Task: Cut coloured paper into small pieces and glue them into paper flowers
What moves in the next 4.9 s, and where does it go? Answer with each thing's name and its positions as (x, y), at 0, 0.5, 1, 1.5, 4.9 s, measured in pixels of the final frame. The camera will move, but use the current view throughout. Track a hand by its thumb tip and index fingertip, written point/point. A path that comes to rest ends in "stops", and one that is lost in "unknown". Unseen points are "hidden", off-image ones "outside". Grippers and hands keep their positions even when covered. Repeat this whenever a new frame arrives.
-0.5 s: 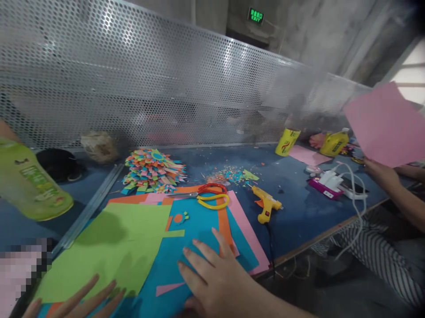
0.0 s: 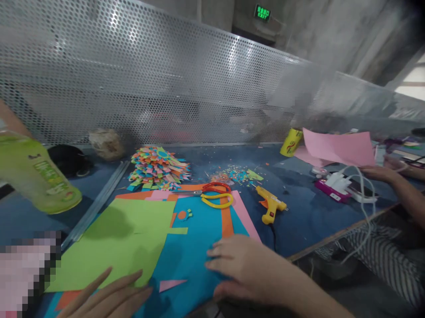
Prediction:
red and yellow handled scissors: (209, 193) (206, 194) (207, 194) (221, 190) (230, 231)
green paper strip: (178, 231) (178, 231) hidden hidden (184, 259)
right hand: (212, 294)/(206, 268) (213, 200)/(211, 191) (214, 199)/(212, 192) (224, 193)/(224, 187) (201, 273)/(213, 255)

